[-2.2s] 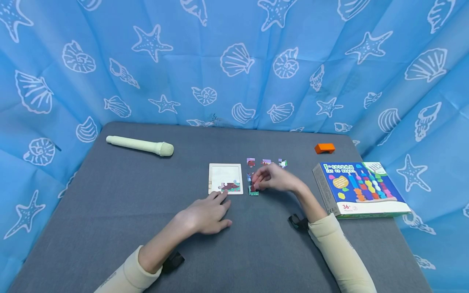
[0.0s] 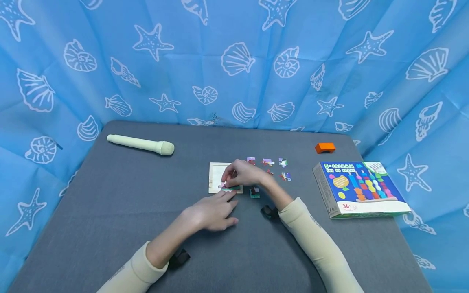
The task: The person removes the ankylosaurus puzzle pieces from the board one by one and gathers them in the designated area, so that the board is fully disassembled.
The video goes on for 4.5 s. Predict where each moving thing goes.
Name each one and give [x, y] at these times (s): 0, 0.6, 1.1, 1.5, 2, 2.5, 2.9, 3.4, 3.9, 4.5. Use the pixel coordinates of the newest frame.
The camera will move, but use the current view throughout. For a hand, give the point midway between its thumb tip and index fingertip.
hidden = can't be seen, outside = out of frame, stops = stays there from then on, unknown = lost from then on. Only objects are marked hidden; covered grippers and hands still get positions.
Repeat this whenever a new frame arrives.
red, white and teal edge puzzle piece: [226, 187] [226, 186] [241, 186] [261, 189] [271, 193] stops
right hand: [229, 185] [230, 183] [249, 181] [268, 185] [277, 189] [275, 185] [260, 183] [243, 182] [240, 183] [247, 179]

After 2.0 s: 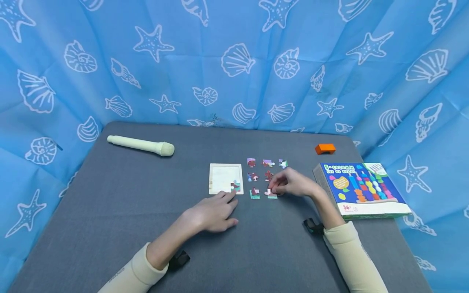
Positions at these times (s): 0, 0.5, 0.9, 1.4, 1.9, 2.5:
right hand: [277, 190] [275, 186] [261, 184] [243, 183] [241, 184] [247, 180]

